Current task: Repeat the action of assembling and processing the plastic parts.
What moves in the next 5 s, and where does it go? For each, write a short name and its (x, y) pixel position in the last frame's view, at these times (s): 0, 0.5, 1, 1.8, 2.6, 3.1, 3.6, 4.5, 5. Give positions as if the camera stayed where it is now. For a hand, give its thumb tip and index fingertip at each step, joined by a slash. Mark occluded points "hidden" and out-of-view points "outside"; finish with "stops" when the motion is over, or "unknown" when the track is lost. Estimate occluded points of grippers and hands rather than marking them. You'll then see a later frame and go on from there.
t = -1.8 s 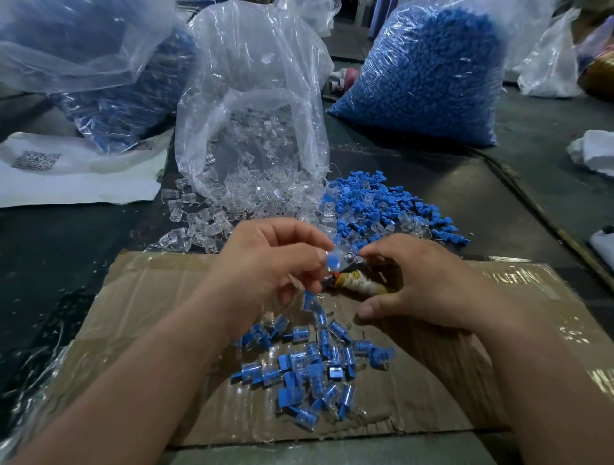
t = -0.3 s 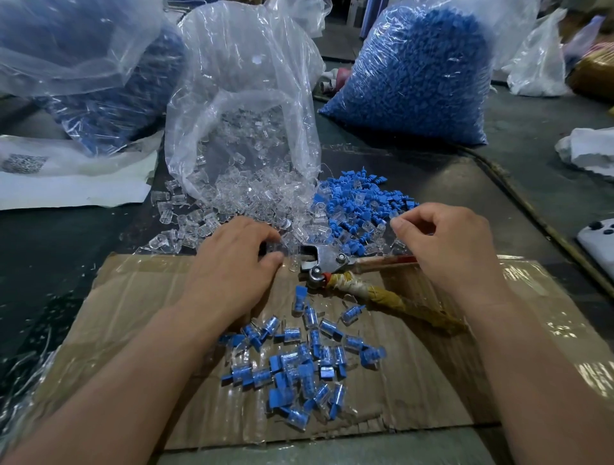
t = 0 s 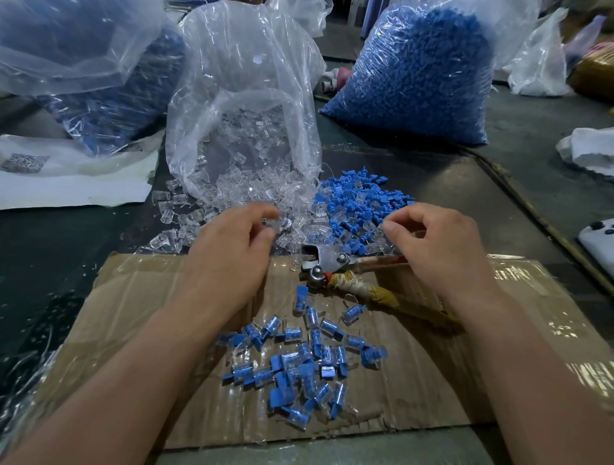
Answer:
pliers with wrapped yellow handle: (363, 283) (363, 283) (363, 283) (363, 283) (363, 283) (363, 283) (363, 283) (357, 279) (368, 230)
clear plastic shell: (272, 224) (301, 245) (304, 237) (308, 238) (312, 246) (312, 253) (316, 255) (302, 237) (291, 226)
blue plastic insert: hidden hidden hidden (329, 238) (317, 246) (322, 253) (321, 255) (304, 234) (294, 222)
left hand: (274, 224)/(282, 209) (306, 237)/(304, 241) (307, 232)/(309, 235) (308, 240)/(310, 232) (319, 258)/(319, 247) (314, 261)/(322, 252) (321, 267)/(322, 253) (298, 246)/(300, 239) (291, 235)/(290, 226)
right hand: (380, 220)/(377, 225) (355, 236)/(354, 237) (368, 220)/(369, 226) (330, 241)/(335, 246) (303, 257)/(303, 224) (312, 262)/(312, 219) (310, 264)/(309, 226) (357, 310)/(349, 255) (369, 241)/(373, 239)

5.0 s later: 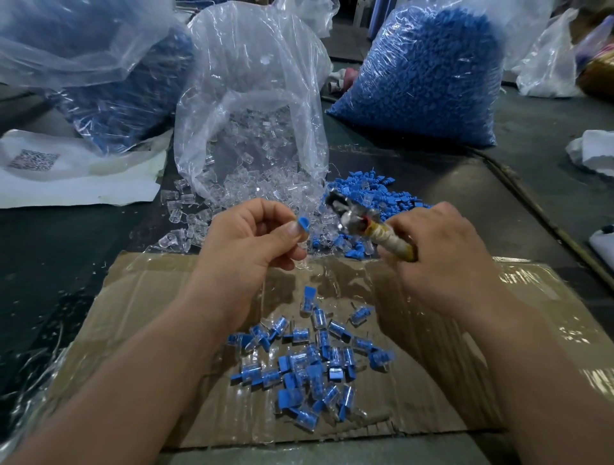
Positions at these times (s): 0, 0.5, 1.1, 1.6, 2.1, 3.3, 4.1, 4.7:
pliers with wrapped yellow handle: (376, 231) (355, 242) (351, 246) (361, 260) (367, 277) (367, 293) stops
clear plastic shell: hidden hidden hidden hidden hidden (305, 230) (312, 241) (326, 249)
blue plastic insert: hidden hidden hidden hidden hidden hidden (367, 238) (346, 236)
left hand: (300, 236)/(299, 227) (296, 226)/(298, 220) (294, 226)/(299, 222) (309, 233)/(308, 232) (355, 307)/(360, 302) (312, 242)/(313, 220) (312, 246)/(311, 246) (325, 260)/(329, 245)
right hand: (378, 242)/(382, 241) (348, 258)/(345, 233) (346, 262)/(353, 254) (357, 272)/(356, 256) (354, 313)/(352, 258) (348, 244)/(346, 241) (362, 237)/(351, 236) (333, 245)/(331, 220)

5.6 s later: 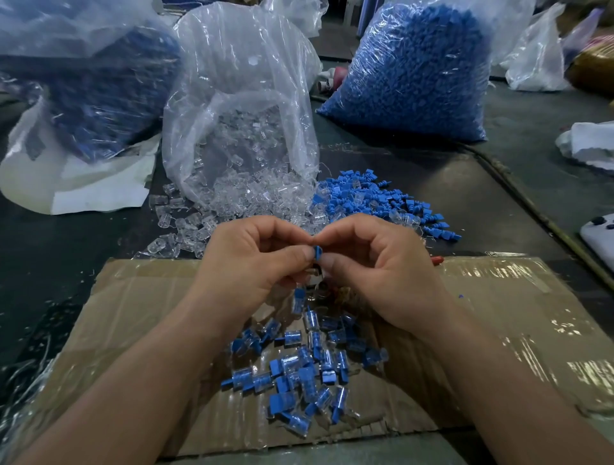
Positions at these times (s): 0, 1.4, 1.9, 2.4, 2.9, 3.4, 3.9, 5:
pliers with wrapped yellow handle: (326, 285) (326, 285) (326, 285) (360, 290) (355, 271) (359, 230) (348, 242) (352, 249)
clear plastic shell: (313, 252) (312, 255) (315, 258) (300, 238) (296, 235) (291, 222) (292, 222) (282, 219)
blue plastic insert: (318, 253) (319, 256) (320, 259) (303, 235) (299, 231) (294, 218) (294, 219) (285, 216)
left hand: (317, 257)/(316, 249) (316, 277)/(323, 258) (316, 269)/(318, 259) (296, 248)/(299, 237) (292, 241)/(294, 231) (288, 228)/(290, 219) (291, 226)/(290, 220) (286, 224)/(283, 218)
right hand: (312, 262)/(309, 241) (316, 259)/(309, 234) (311, 267)/(307, 241) (368, 351)/(342, 263) (367, 277)/(354, 267) (347, 249)/(351, 230) (335, 253)/(349, 249) (344, 262)/(350, 248)

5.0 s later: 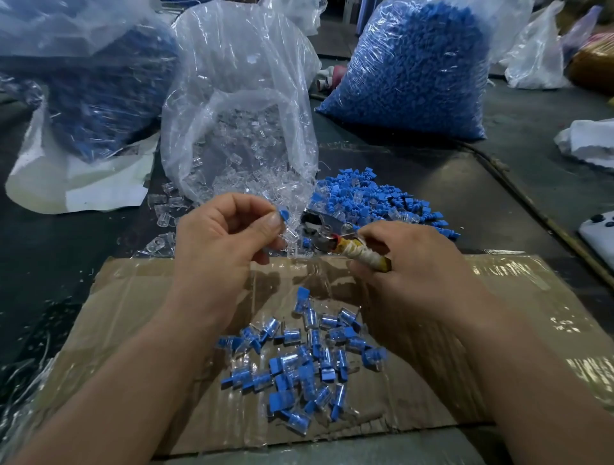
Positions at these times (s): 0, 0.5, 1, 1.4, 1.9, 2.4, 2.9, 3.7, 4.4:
pliers with wrapped yellow handle: (351, 247) (358, 276) (365, 287) stops
clear plastic shell: hidden hidden hidden (279, 253) (291, 233) (296, 236) (300, 238) (310, 243) (307, 250)
left hand: (285, 222)/(282, 216) (329, 278)/(329, 287) (287, 245)/(289, 197) (289, 246)/(291, 221) (295, 237)/(298, 225) (300, 241)/(306, 229) (303, 246)/(313, 230) (319, 260)/(323, 240) (314, 262)/(315, 247)
right hand: (343, 261)/(349, 246) (344, 303)/(352, 265) (354, 286)/(346, 267) (377, 223)/(382, 233) (342, 238)/(338, 213) (344, 242)/(360, 239) (342, 237)/(343, 238) (315, 247)/(316, 240) (300, 263)/(300, 229)

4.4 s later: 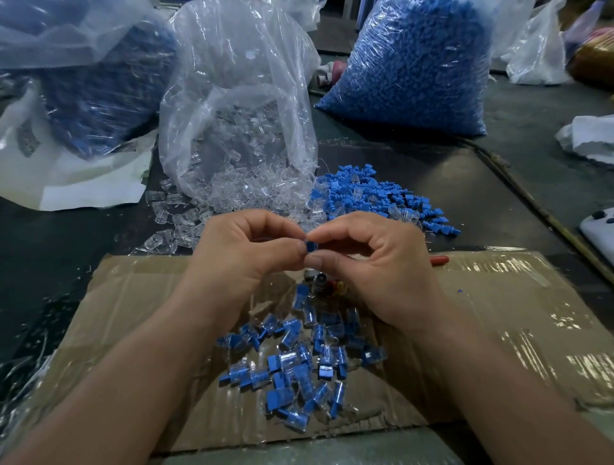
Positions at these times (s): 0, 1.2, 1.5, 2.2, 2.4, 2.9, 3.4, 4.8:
pliers with wrapped yellow handle: (330, 285) (330, 285) (330, 285) (362, 286) (360, 275) (355, 227) (342, 239) (350, 251)
clear plastic shell: (306, 246) (305, 248) (309, 255) (295, 234) (289, 230) (284, 224) (286, 223) (275, 213)
blue plastic insert: (312, 246) (315, 244) (313, 255) (297, 230) (292, 227) (287, 221) (288, 219) (278, 209)
left hand: (312, 258)/(314, 244) (302, 252)/(310, 246) (311, 265)/(317, 252) (292, 242)/(294, 236) (288, 241)/(288, 233) (284, 233)/(282, 225) (283, 234)/(285, 224) (278, 218)/(276, 214)
right hand: (298, 260)/(299, 226) (307, 251)/(306, 223) (308, 259)/(305, 235) (367, 327)/(349, 255) (369, 290)/(358, 270) (348, 242)/(363, 241) (338, 256)/(343, 242) (351, 267)/(344, 250)

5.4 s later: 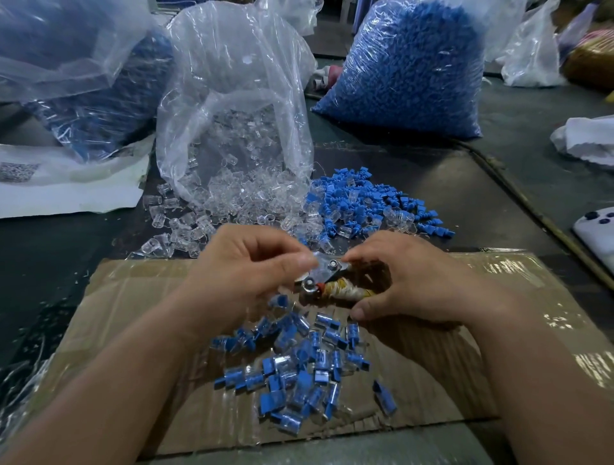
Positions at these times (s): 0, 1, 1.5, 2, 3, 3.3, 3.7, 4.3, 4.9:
clear plastic shell: hidden (277, 230) (290, 229) (294, 240) (303, 249) (308, 252) (310, 258) stops
blue plastic insert: hidden hidden hidden (358, 235) (311, 244) (314, 252) (316, 258) stops
left hand: (325, 265)/(315, 273) (276, 225)/(287, 221) (293, 242)/(298, 217) (292, 244)/(293, 242) (307, 251)/(304, 249) (314, 257)/(310, 249) (312, 267)/(310, 256) (317, 270)/(312, 259) (311, 271)/(313, 261)
right hand: (340, 317)/(329, 253) (347, 222)/(348, 223) (356, 237)/(351, 226) (349, 233)/(350, 227) (297, 253)/(303, 239) (297, 263)/(298, 241) (305, 269)/(302, 238) (303, 270)/(301, 244) (305, 264)/(301, 240)

